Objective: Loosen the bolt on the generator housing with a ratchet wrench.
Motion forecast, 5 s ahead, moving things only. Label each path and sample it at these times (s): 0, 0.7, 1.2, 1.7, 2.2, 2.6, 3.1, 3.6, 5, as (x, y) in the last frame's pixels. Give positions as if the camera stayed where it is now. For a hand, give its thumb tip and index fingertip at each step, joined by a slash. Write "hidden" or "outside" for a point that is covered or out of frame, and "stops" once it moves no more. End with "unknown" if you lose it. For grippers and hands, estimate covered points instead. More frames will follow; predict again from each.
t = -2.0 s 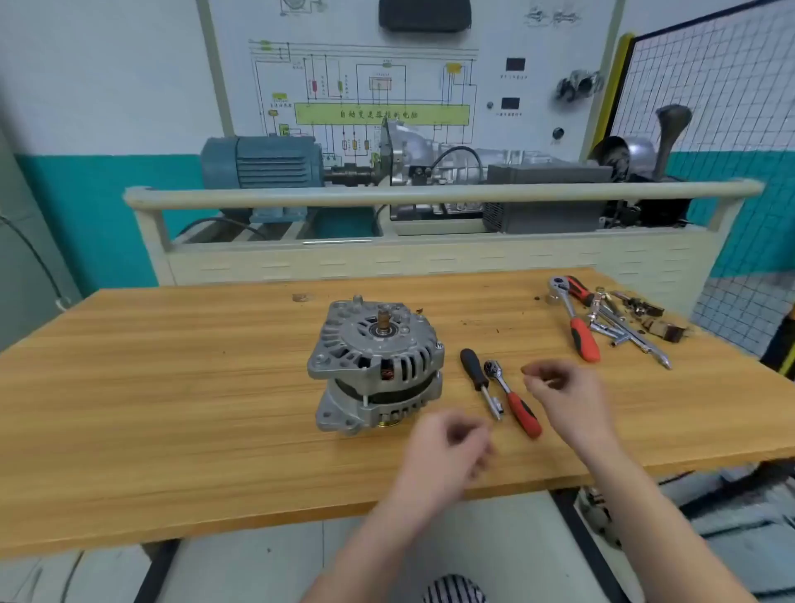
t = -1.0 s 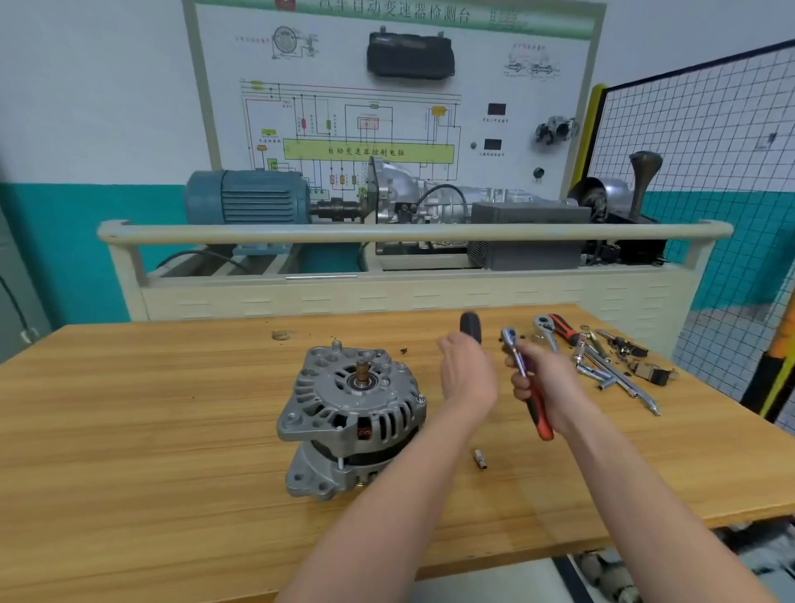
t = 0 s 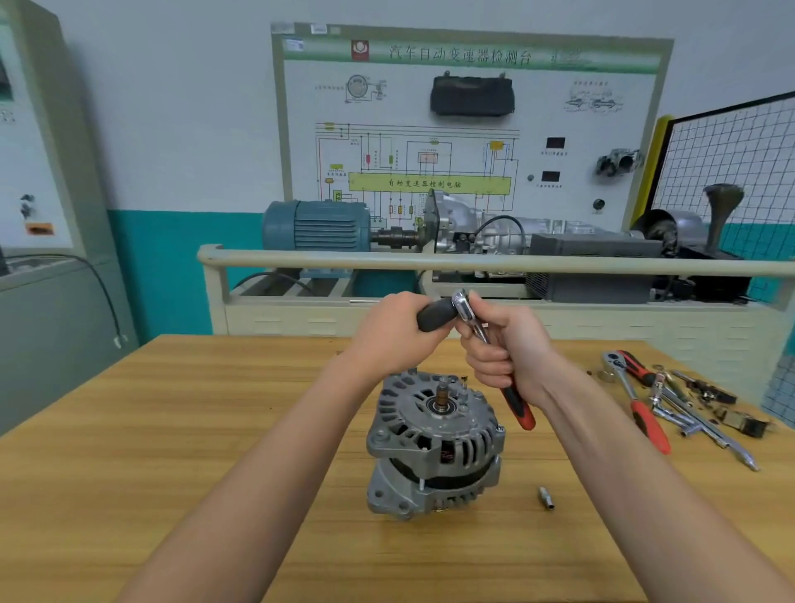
small red-handled ratchet wrench: (496, 361) (434, 264) (402, 247) (341, 223) (353, 199) (368, 196) (342, 219) (384, 219) (484, 283)
black-handled socket driver: (407, 326) (369, 330) (397, 311) (366, 296) (379, 290) (388, 291) (366, 308) (354, 317) (411, 357)
small chrome socket: (545, 499) (550, 499) (491, 328) (435, 345) (438, 344) (443, 348) (433, 361) (382, 388) (410, 432)
left hand: (452, 315)/(428, 337) (398, 286)/(385, 300) (399, 268)/(385, 282) (352, 246)/(348, 266) (372, 238)/(366, 261) (380, 242)/(374, 264) (363, 271)/(354, 291) (375, 263)/(354, 285) (446, 318)/(420, 337)
right hand: (465, 291)/(466, 334) (528, 497)/(544, 477) (490, 327)/(480, 311) (432, 352)/(430, 335) (436, 347)/(431, 335) (444, 350)/(440, 336) (432, 358)/(432, 349) (417, 345)/(412, 345) (414, 390)/(408, 379)

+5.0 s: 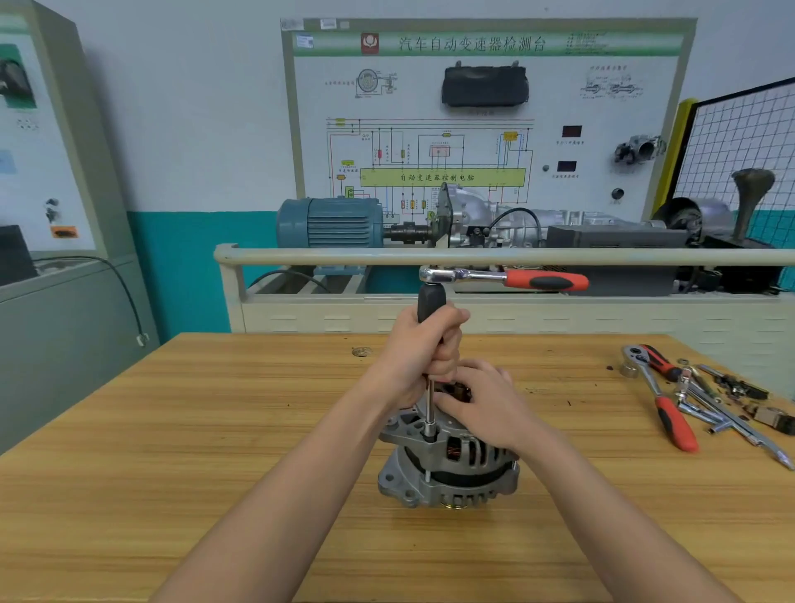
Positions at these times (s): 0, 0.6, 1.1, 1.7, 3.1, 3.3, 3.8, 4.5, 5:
small red-handled ratchet wrench: (503, 279) (507, 283) (480, 274) (482, 273) (475, 273) (477, 283) (482, 277) (472, 309) (475, 276)
black-handled socket driver: (430, 354) (429, 350) (418, 355) stops
small chrome socket: (430, 430) (419, 422) stops
left hand: (464, 314)/(439, 334) (462, 317)/(441, 332) (442, 319)/(431, 336) (449, 315)/(425, 334) (453, 308)/(421, 328) (442, 308)/(418, 321) (451, 314)/(426, 319) (441, 297)/(427, 312) (460, 305)/(431, 322)
right hand: (432, 387)/(426, 376) (445, 380)/(435, 368) (447, 380)/(436, 369) (548, 222)/(541, 249) (507, 235)/(527, 272) (524, 241)/(529, 290) (525, 240)/(544, 284) (487, 265)/(483, 321) (516, 239)/(537, 281)

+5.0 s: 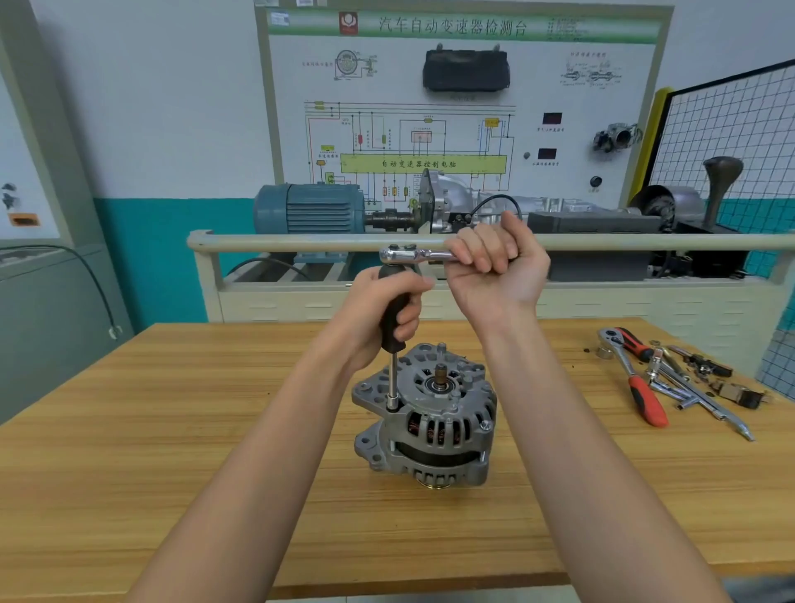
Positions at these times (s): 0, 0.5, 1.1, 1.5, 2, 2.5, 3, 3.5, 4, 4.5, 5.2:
small red-handled ratchet wrench: (453, 256) (461, 278) (453, 254) (461, 274) (449, 256) (454, 264) (453, 261) (453, 262) (448, 263) (464, 256) (467, 258)
left hand: (438, 286)/(410, 302) (424, 288)/(399, 301) (436, 295)/(407, 304) (418, 289)/(396, 300) (420, 293)/(394, 300) (422, 286)/(396, 306) (419, 294)/(397, 298) (422, 283)/(394, 296) (424, 293)/(400, 306) (433, 292)/(408, 308) (434, 293)/(405, 305)
right hand: (494, 217)/(514, 259) (488, 233)/(486, 288) (492, 214)/(510, 256) (488, 230)/(490, 284) (493, 216)/(512, 263) (497, 222)/(515, 269) (498, 221)/(514, 269) (496, 224)/(510, 268) (492, 219)/(507, 271) (423, 308)/(410, 305) (413, 362)/(402, 360)

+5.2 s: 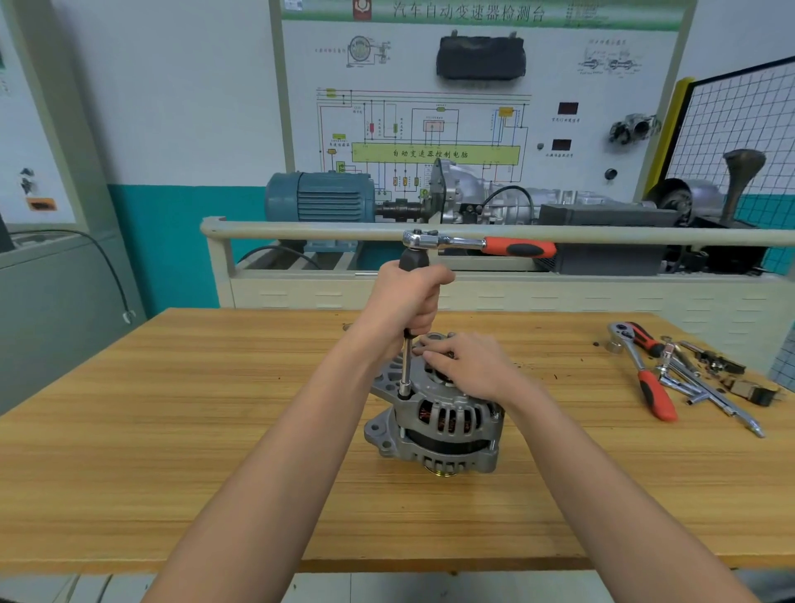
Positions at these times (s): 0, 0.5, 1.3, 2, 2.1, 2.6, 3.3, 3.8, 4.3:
small red-handled ratchet wrench: (481, 245) (496, 256) (460, 256) (444, 249) (443, 249) (445, 241) (435, 243) (429, 264) (436, 244)
black-handled socket driver: (409, 320) (414, 337) (376, 328) stops
small chrome socket: (405, 389) (407, 416) (372, 402) (365, 396) (366, 400) stops
silver generator (alternator): (440, 407) (445, 433) (418, 436) stops
left hand: (446, 280)/(418, 291) (454, 296)/(423, 309) (417, 286)/(381, 298) (403, 279)/(374, 296) (406, 280)/(375, 296) (403, 280)/(375, 293) (421, 278)/(392, 292) (399, 284)/(371, 293) (420, 286)/(386, 302)
right hand: (423, 349)/(411, 347) (431, 366)/(415, 363) (420, 358)/(414, 370) (413, 390)/(415, 365) (412, 392)/(411, 371) (469, 197)/(450, 220) (473, 202)/(484, 249) (444, 210)/(451, 272) (481, 211)/(490, 255)

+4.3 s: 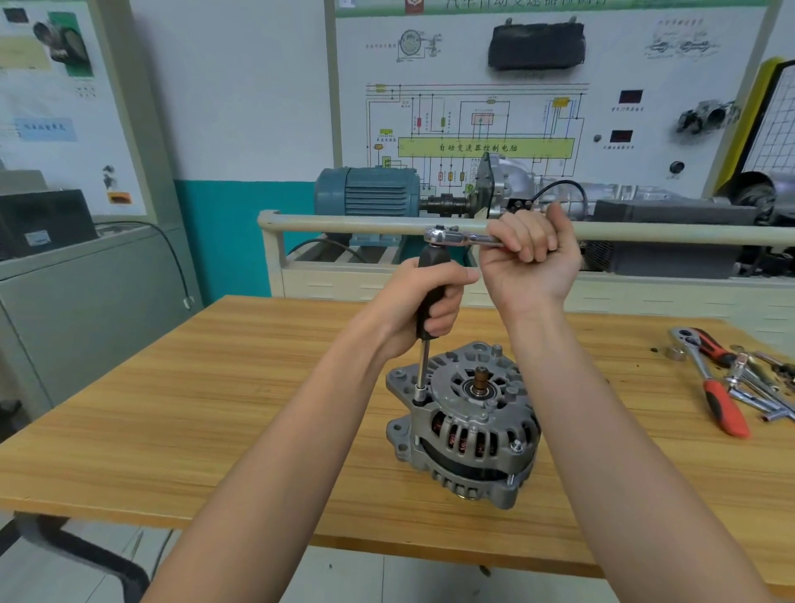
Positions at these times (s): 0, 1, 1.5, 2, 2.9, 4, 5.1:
small red-handled ratchet wrench: (494, 239) (487, 237) (491, 263) (488, 237) (513, 251) (524, 264) (508, 244)
left hand: (476, 280)/(443, 294) (473, 270)/(433, 293) (445, 268)/(425, 281) (465, 274)/(434, 294) (459, 277)/(435, 288) (470, 272)/(445, 284) (474, 290)/(435, 296)
right hand: (544, 205)/(552, 251) (532, 200)/(545, 243) (508, 230)/(513, 274) (536, 201)/(542, 241) (428, 438)/(449, 349) (530, 218)/(536, 290) (556, 208)/(570, 264)

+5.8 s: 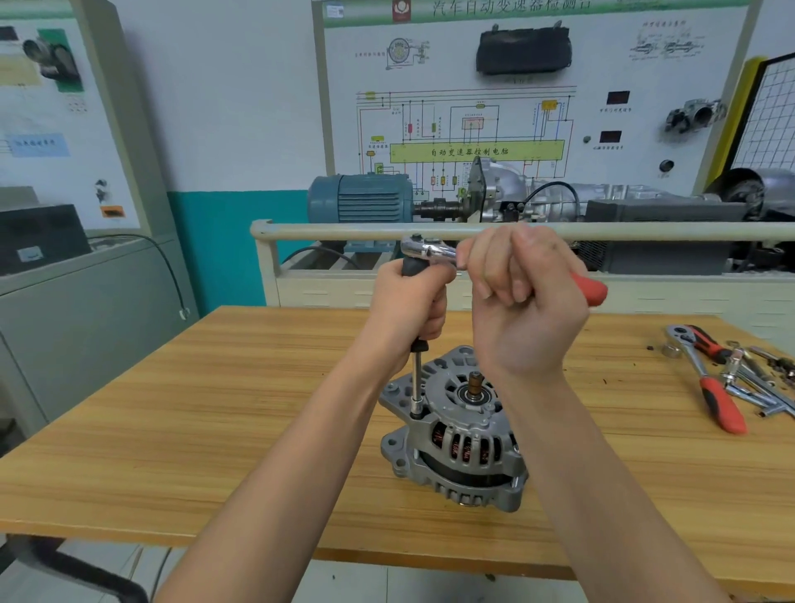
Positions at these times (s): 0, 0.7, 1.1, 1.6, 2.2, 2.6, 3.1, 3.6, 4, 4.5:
small red-handled ratchet wrench: (497, 267) (492, 262) (485, 251) (487, 265) (487, 245) (488, 272) (489, 244) (493, 269) (487, 245) (471, 274)
left hand: (448, 275)/(425, 288) (446, 278)/(425, 285) (450, 284)/(423, 294) (439, 282)/(421, 292) (468, 294)/(431, 305) (446, 290)/(428, 296) (470, 279)/(430, 296) (449, 280)/(425, 286) (465, 281)/(436, 302) (438, 279)/(435, 288)
right hand: (502, 234)/(530, 296) (507, 219)/(520, 281) (523, 209)/(541, 266) (497, 229)/(509, 289) (531, 207)/(543, 256) (482, 237)/(500, 298) (528, 206)/(548, 254) (491, 228)/(505, 291) (532, 205)/(548, 258) (456, 241)/(464, 297)

